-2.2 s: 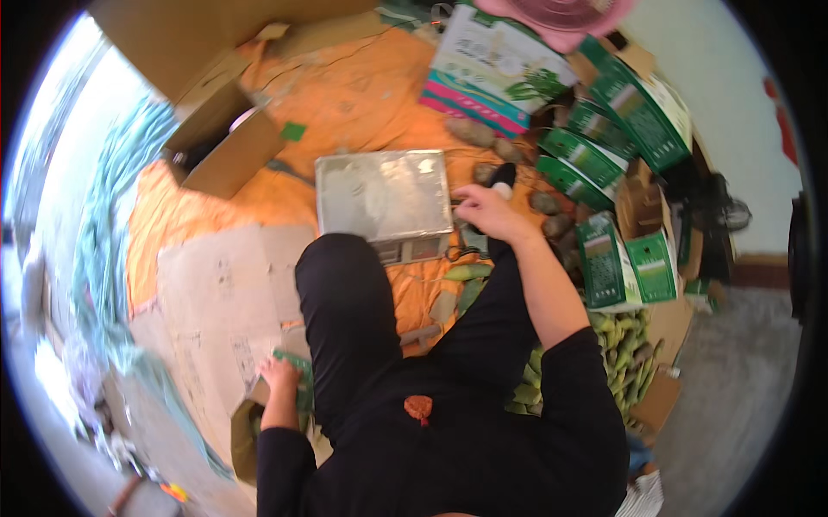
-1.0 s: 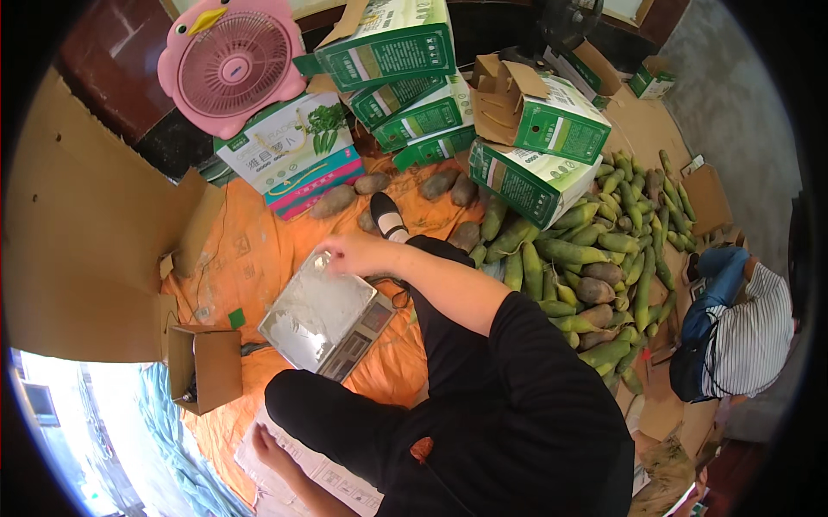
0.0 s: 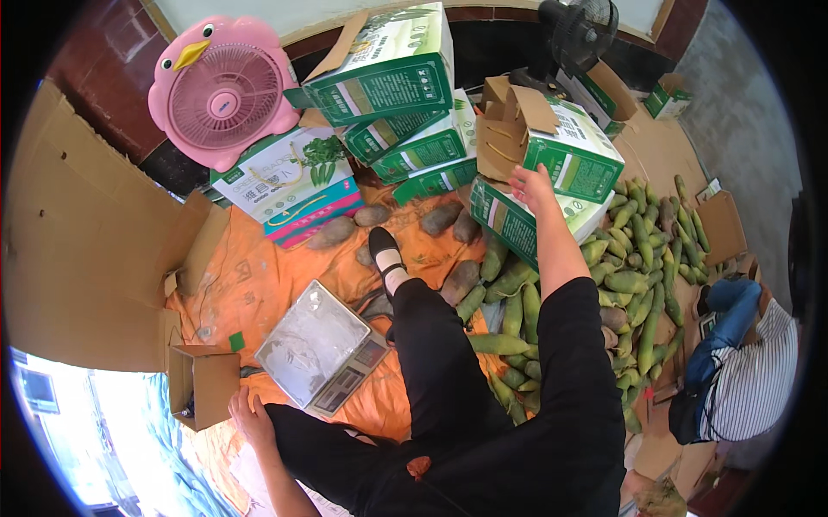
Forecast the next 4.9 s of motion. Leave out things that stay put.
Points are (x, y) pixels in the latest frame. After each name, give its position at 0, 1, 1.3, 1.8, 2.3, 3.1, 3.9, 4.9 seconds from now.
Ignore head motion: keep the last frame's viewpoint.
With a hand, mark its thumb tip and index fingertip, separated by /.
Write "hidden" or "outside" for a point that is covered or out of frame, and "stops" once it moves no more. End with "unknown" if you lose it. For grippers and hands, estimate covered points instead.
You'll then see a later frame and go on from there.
green and white carton with yellow rope handles: (550, 140) (581, 179) (484, 215) (254, 370) (265, 376) (267, 354) stops
left hand: (255, 398)/(246, 390) (257, 401)/(247, 391) (255, 405)/(246, 396) (175, 441)/(181, 423) (197, 382)/(215, 362) (287, 399)/(287, 389) (285, 405)/(278, 388) (285, 405)/(274, 392)
right hand: (516, 169)/(540, 166) (669, 225)/(667, 199) (647, 509)/(677, 336) (291, 452)/(265, 404) (308, 457)/(297, 444) (351, 430)/(334, 419) (350, 431)/(332, 421) (537, 245)/(566, 228)

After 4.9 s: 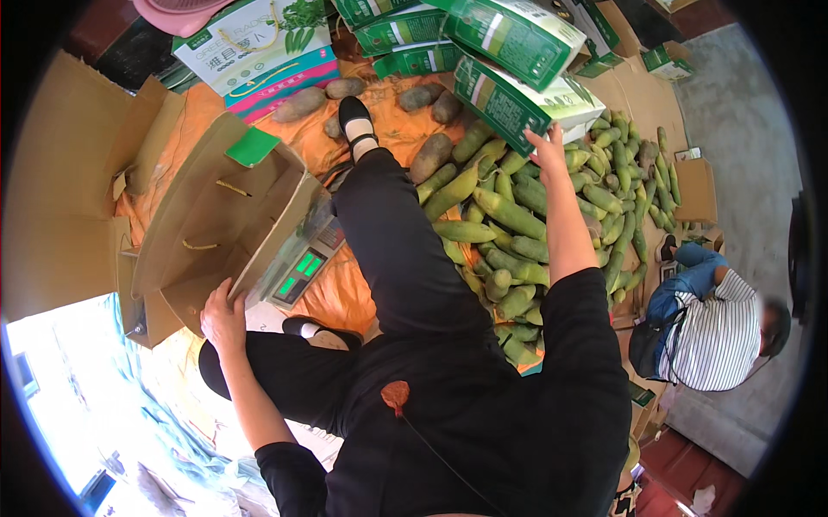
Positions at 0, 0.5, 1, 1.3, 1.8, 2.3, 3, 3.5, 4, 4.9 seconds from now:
green radish: hidden hidden (498, 275) (499, 248) (340, 117) (255, 232) hidden hidden hidden (290, 222)
left hand: (240, 296)/(227, 281) (239, 293)/(227, 279) (243, 294)/(235, 285) (246, 297)/(241, 292) (248, 298)/(243, 295) (249, 298)/(244, 295) (245, 295)/(239, 291) (243, 296)/(236, 291) (244, 296)/(238, 291) (249, 295)/(243, 290)
right hand: (527, 131)/(555, 123) (514, 195)/(523, 183) (500, 291)/(499, 268) (506, 257)/(510, 231) (372, 135)/(378, 80) (251, 238)/(245, 207) (400, 136)/(395, 118) (510, 256)/(510, 246) (490, 267)/(487, 260) (454, 125)/(470, 91)

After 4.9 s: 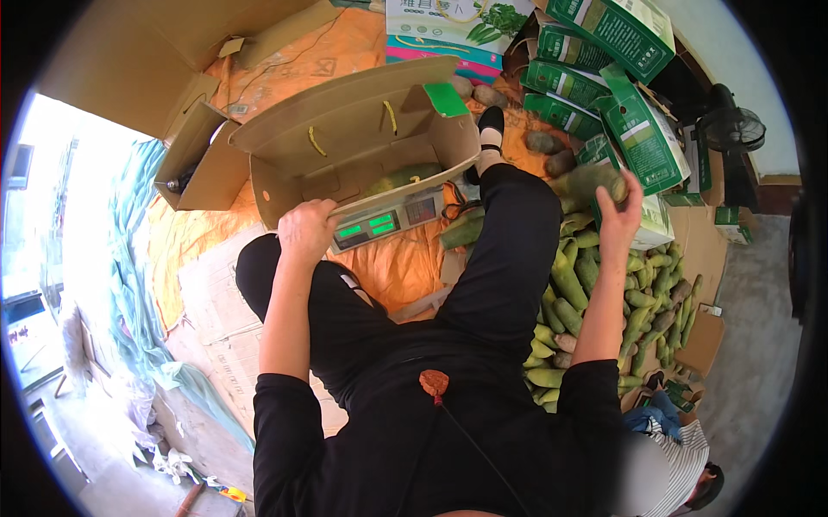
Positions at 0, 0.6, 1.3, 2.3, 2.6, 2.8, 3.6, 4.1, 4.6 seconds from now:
green radish: (585, 185) (405, 139) (390, 156) stops
green radish: hidden hidden hidden hidden hidden hidden (543, 139) (339, 181) (345, 166)
right hand: (597, 190)/(620, 173) (421, 139)/(442, 109) (568, 208)/(572, 202) (526, 279)/(531, 270) (520, 276)/(529, 274) (525, 275)/(536, 272) (569, 188)/(583, 147) (366, 186)/(360, 162) (468, 149)/(460, 126)

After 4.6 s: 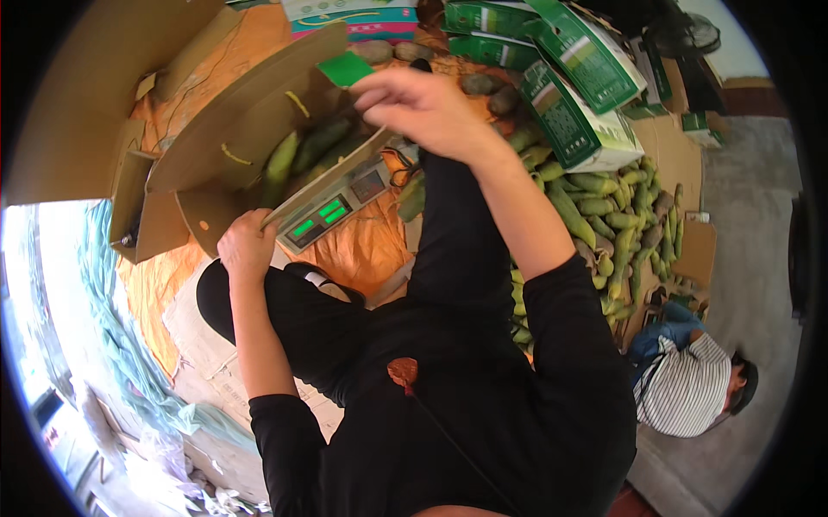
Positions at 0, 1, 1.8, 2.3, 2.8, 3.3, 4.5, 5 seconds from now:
green radish: (279, 165) (279, 165) (279, 165) (279, 165) (279, 165) (279, 189) (270, 169) (270, 169)
green radish: hidden (554, 258) (538, 179) (284, 106) (277, 205) (301, 192) stops
left hand: (277, 221)/(271, 215) (271, 221)/(263, 216) (277, 221)/(271, 216) (285, 222)/(278, 218) (293, 230)/(289, 230) (292, 232)/(292, 228) (278, 221)/(271, 210) (274, 220)/(265, 211)
right hand: (379, 114)/(366, 92) (546, 253)/(546, 242) (534, 187)/(552, 163) (293, 135)/(272, 71) (285, 208)/(267, 195) (293, 177)/(285, 169) (491, 132)/(490, 117) (489, 277)/(489, 271)

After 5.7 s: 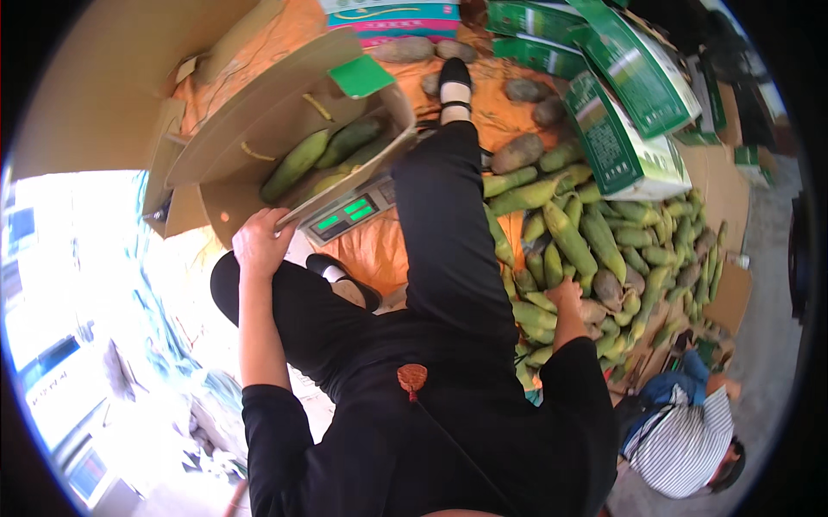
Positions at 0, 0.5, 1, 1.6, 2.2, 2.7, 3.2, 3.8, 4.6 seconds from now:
green radish: (552, 265) (539, 247) (506, 110) (357, 138) stops
green radish: (498, 237) (498, 237) (498, 237) (498, 237) (498, 237) (490, 225) (510, 195) (541, 147) (307, 180)
right hand: (546, 294)/(567, 279) (533, 286)/(548, 275) (515, 160)/(518, 112) (381, 130)/(353, 96) (532, 256)/(539, 245) (496, 242)/(506, 224) (493, 229)/(501, 216) (520, 161)/(540, 131) (256, 172)/(241, 141)

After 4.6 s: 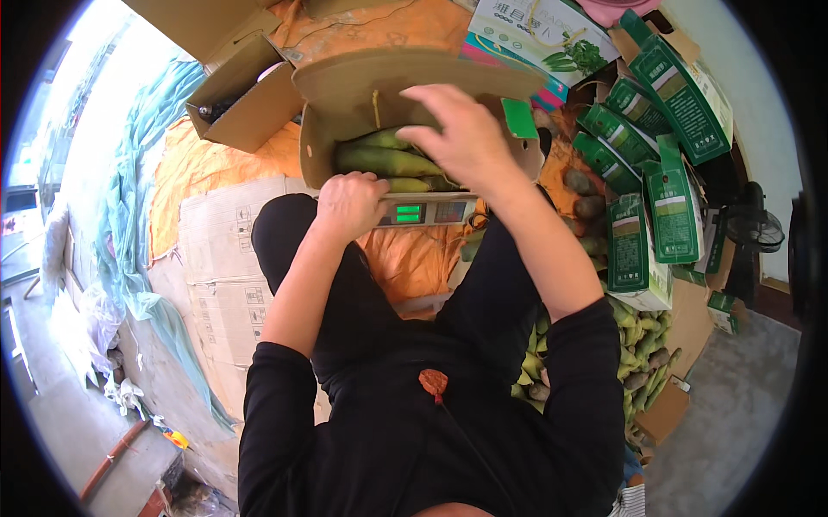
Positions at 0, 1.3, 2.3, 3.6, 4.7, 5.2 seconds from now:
green and white carton with yellow rope handles: (417, 129) (420, 124) (422, 132) (412, 131) (446, 134) (422, 136)
left hand: (386, 203)/(381, 191) (380, 194)/(375, 182) (386, 199)/(380, 191) (388, 202)/(384, 189) (393, 181)/(383, 173) (386, 189)/(372, 179)
right hand: (412, 135)/(416, 98) (518, 332)/(519, 331) (523, 240)/(524, 240) (507, 146)/(507, 125) (558, 281)/(570, 281) (549, 264)/(561, 269)

